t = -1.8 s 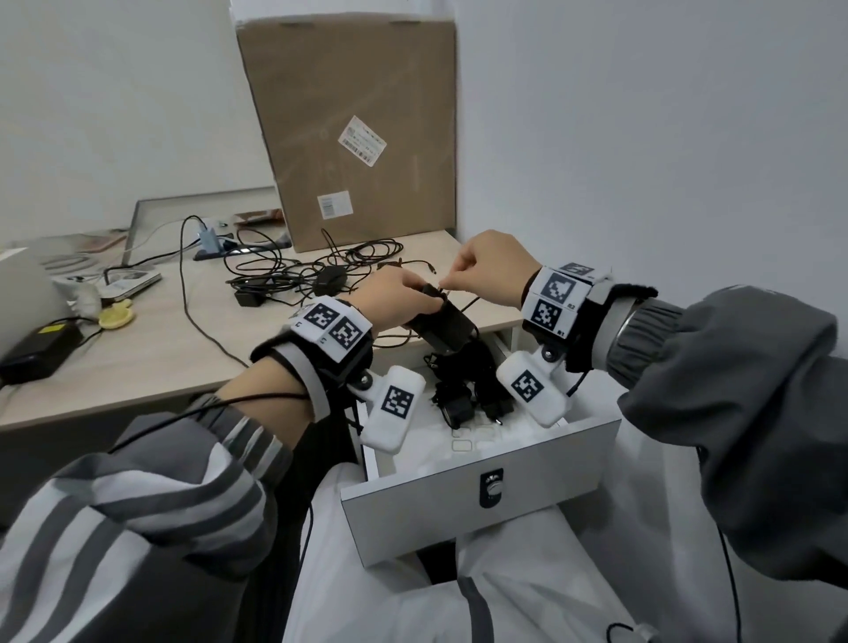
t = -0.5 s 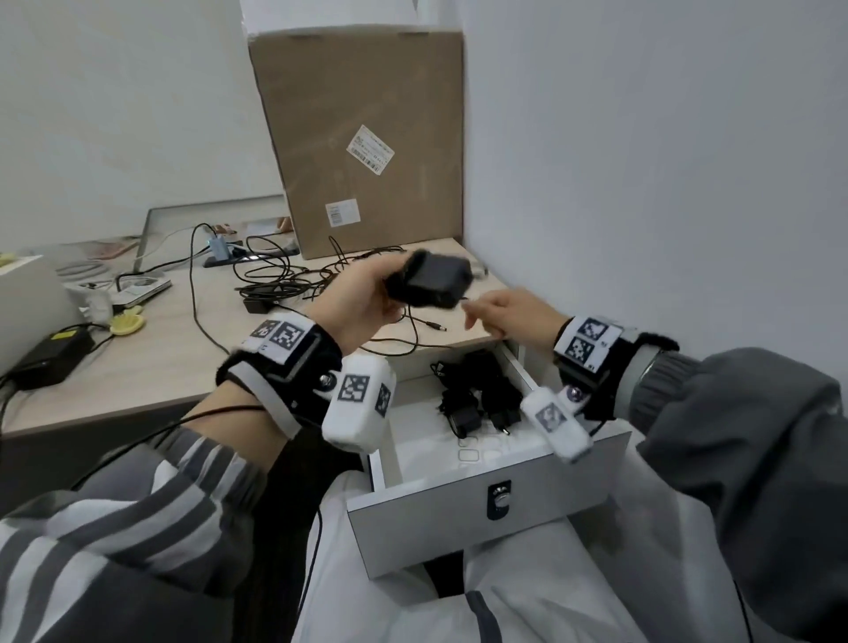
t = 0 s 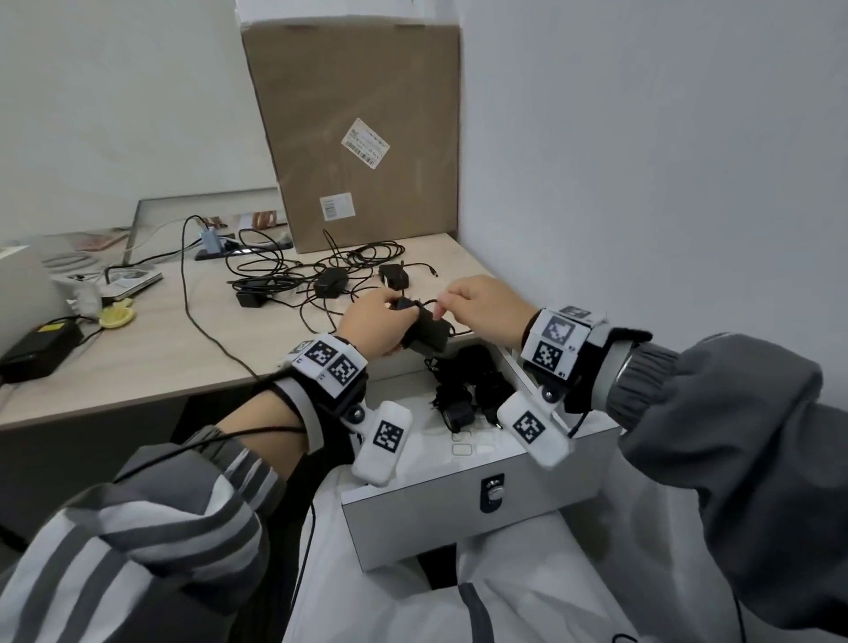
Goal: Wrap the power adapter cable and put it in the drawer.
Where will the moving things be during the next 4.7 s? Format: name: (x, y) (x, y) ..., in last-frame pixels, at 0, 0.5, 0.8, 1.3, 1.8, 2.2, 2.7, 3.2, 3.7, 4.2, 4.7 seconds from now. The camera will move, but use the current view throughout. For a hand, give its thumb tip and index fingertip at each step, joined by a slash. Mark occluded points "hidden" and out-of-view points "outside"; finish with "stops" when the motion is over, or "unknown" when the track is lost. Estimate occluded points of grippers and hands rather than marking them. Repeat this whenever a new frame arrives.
black power adapter with cable: (425, 330) (395, 252) (434, 340) (430, 368) (403, 311) (418, 312) (417, 332) (426, 297) (430, 309) (450, 339) (458, 367)
left hand: (415, 305)/(412, 306) (380, 261)/(391, 265) (424, 314)/(435, 319) (428, 336)/(436, 336) (382, 296)/(384, 297) (398, 301)/(407, 310) (400, 312)/(401, 318) (403, 298)/(413, 297) (413, 311)/(423, 321) (435, 319)/(460, 347) (456, 336)/(456, 358)
right hand: (440, 294)/(434, 317) (426, 324)/(440, 356) (447, 323)/(466, 327) (443, 304)/(455, 310) (420, 316)/(429, 342) (442, 334)/(458, 355) (444, 324)/(431, 334) (429, 319)/(432, 350) (429, 339)/(443, 308) (434, 330)/(444, 327) (441, 328)/(470, 356)

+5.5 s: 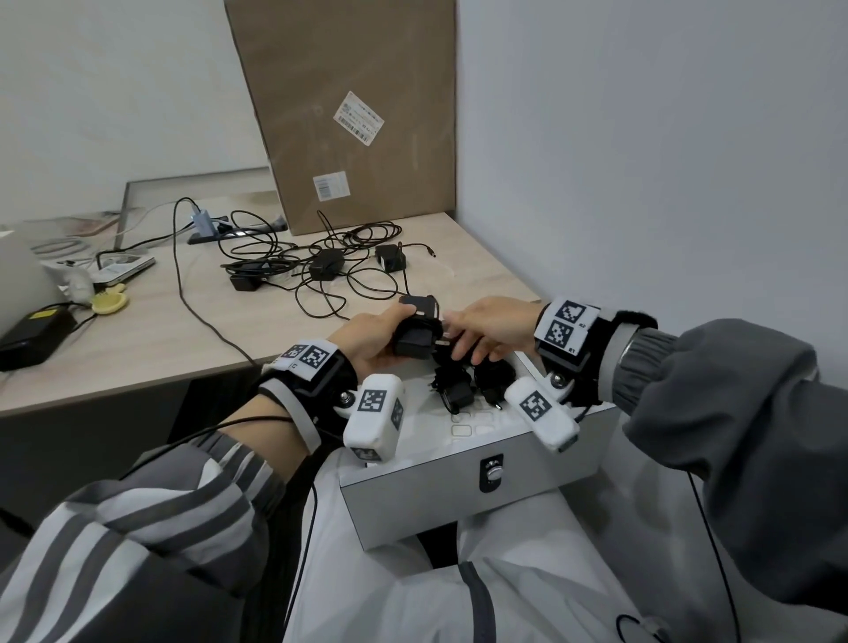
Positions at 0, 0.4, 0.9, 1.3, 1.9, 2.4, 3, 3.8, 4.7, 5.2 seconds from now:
black power adapter with cable: (416, 329) (409, 373) (411, 368) (421, 371) (428, 363) (425, 369) (424, 362) stops
black power adapter with cable: (390, 257) (390, 257) (390, 257) (390, 257) (390, 257) (390, 257) (390, 257) (390, 257) (392, 166) (421, 258)
left hand: (415, 306)/(416, 324) (409, 350)/(407, 375) (413, 356)/(409, 367) (421, 357)/(415, 369) (421, 365)/(421, 374) (413, 367)/(411, 372) (387, 314)/(399, 318) (347, 230)/(354, 230) (364, 189)/(381, 208) (415, 216)/(435, 261)
right hand: (442, 314)/(447, 341) (462, 426)/(469, 440) (473, 439)/(480, 455) (471, 439)/(478, 457) (475, 442)/(481, 459) (478, 443)/(482, 459) (441, 333)/(438, 346) (394, 241)/(408, 240) (375, 182)/(398, 153) (438, 277)/(403, 231)

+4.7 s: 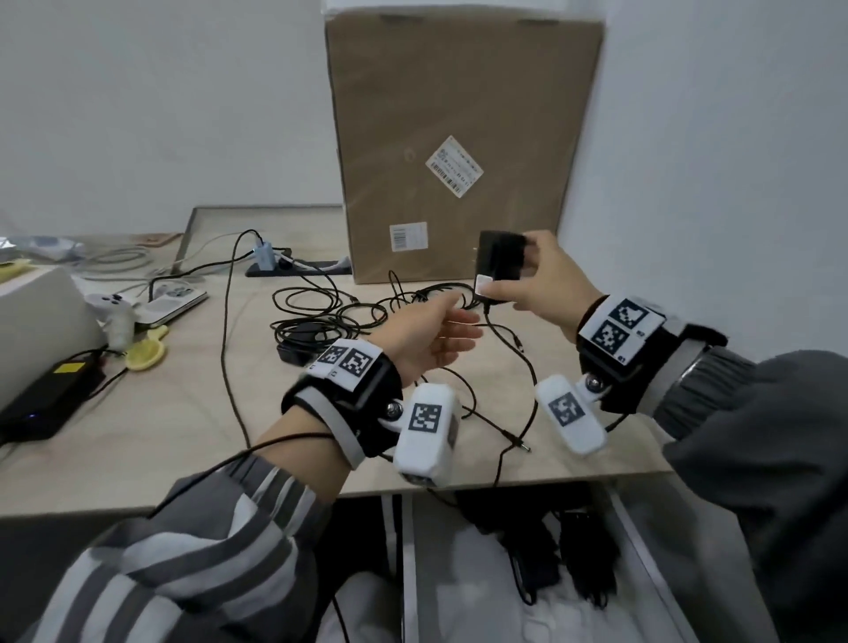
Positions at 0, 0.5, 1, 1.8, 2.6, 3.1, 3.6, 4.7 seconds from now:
black power adapter with cable: (500, 262) (544, 456) (538, 456) (548, 534) (528, 493) (545, 493) (523, 476) (485, 541)
left hand: (458, 293)/(477, 320) (557, 419)/(572, 481) (530, 462)/(557, 487) (551, 553)/(551, 555) (535, 494)/(542, 492) (558, 498)/(559, 492) (503, 472)/(527, 485) (509, 531)/(476, 524)
right hand: (476, 287)/(509, 245) (572, 508)/(526, 418) (630, 493)/(602, 503) (656, 504)/(661, 527) (568, 528)/(544, 534) (568, 560)/(564, 552) (575, 574)/(580, 589) (544, 589)/(509, 585)

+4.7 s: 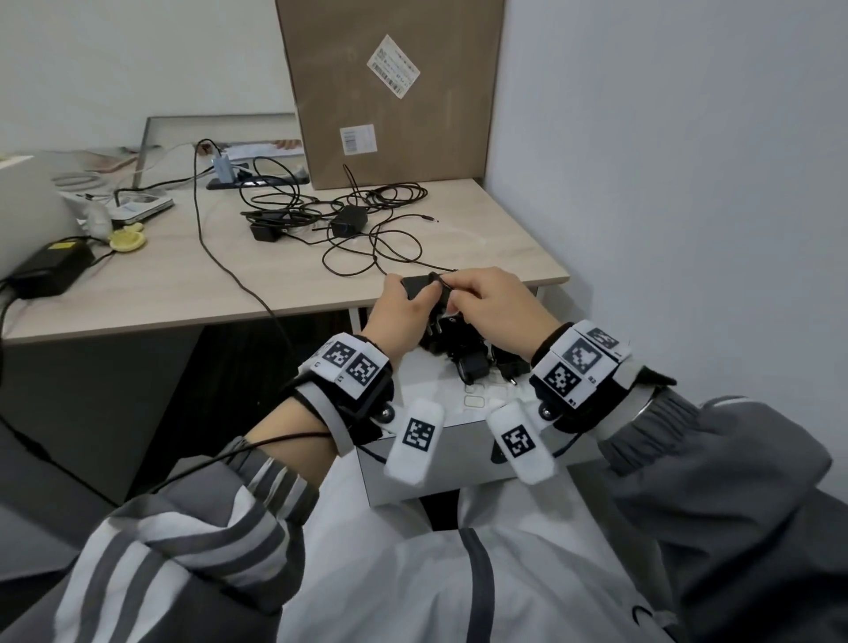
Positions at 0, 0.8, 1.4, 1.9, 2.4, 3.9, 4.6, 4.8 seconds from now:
black power adapter with cable: (424, 294) (457, 287) (440, 270) (473, 331) (434, 292) (422, 267) (435, 266) (435, 271)
left hand: (438, 277)/(418, 288) (448, 271)/(454, 292) (424, 268)/(441, 281) (455, 302)/(451, 319) (431, 279)/(421, 291) (405, 260)/(410, 271) (414, 266)/(425, 273) (414, 272)/(428, 280)
right hand: (458, 293)/(438, 301) (460, 318)/(463, 319) (463, 321)/(467, 327) (481, 337)/(495, 342) (461, 306)/(449, 310) (459, 308)/(433, 296) (457, 322)/(441, 331) (451, 332)/(437, 342)

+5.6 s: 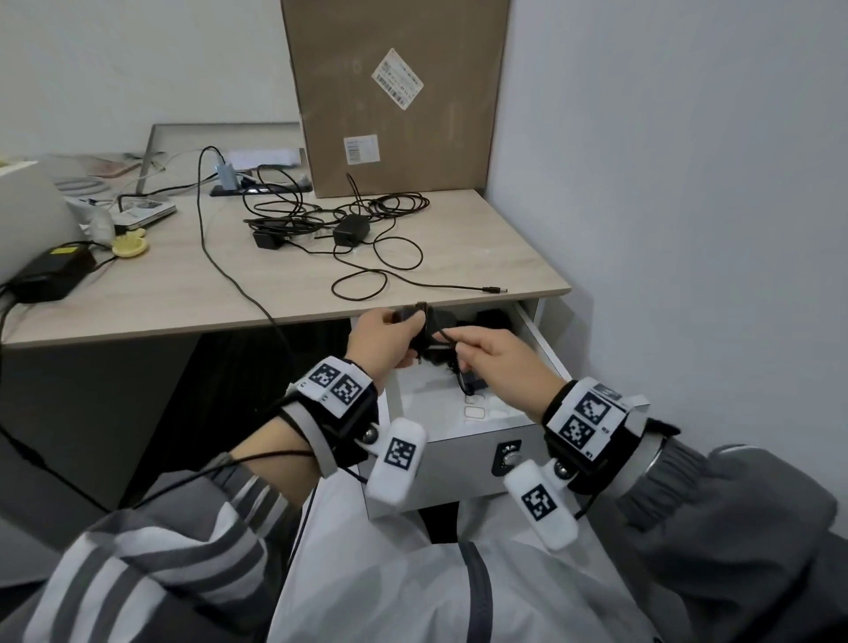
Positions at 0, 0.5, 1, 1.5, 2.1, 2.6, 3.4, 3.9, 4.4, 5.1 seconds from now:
black power adapter with cable: (427, 330) (443, 298) (459, 354) (456, 329) (440, 298) (415, 353) (413, 330) (411, 337) (408, 343) (415, 351)
left hand: (421, 312)/(420, 325) (417, 290)/(427, 300) (457, 333)/(461, 340) (437, 301)/(453, 319) (445, 281)/(448, 307) (431, 328)/(417, 358) (417, 357)/(412, 354) (412, 343)/(406, 349) (419, 343)/(398, 344) (412, 373)/(407, 345)
right hand: (459, 343)/(434, 332) (457, 345)/(468, 372) (474, 353)/(454, 347) (468, 323)/(456, 335) (450, 294)/(441, 306) (463, 403)/(464, 426) (470, 432)/(476, 444) (470, 429)/(476, 444) (491, 460)/(471, 447) (494, 458)/(471, 447)

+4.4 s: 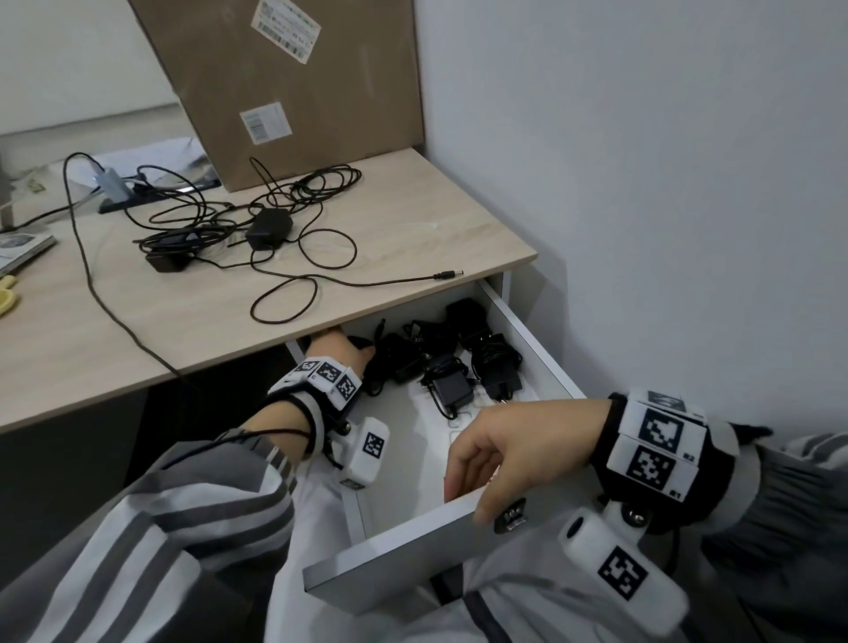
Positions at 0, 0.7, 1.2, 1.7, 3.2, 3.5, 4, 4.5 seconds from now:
black power adapter with cable: (269, 228) (269, 228) (269, 228) (269, 228) (209, 105) (274, 143) (317, 198) (318, 208)
left hand: (376, 350)/(352, 354) (374, 386)/(364, 352) (371, 371)/(360, 344) (361, 351)/(365, 347) (205, 96)/(216, 116) (237, 109)/(281, 134) (295, 162)/(318, 191) (305, 190)/(327, 191)
right hand: (473, 513)/(446, 496) (477, 503)/(447, 491) (478, 504)/(448, 493) (450, 489)/(428, 475) (368, 180)/(349, 176) (338, 144)/(324, 76) (386, 185)/(387, 212) (399, 177)/(458, 202)

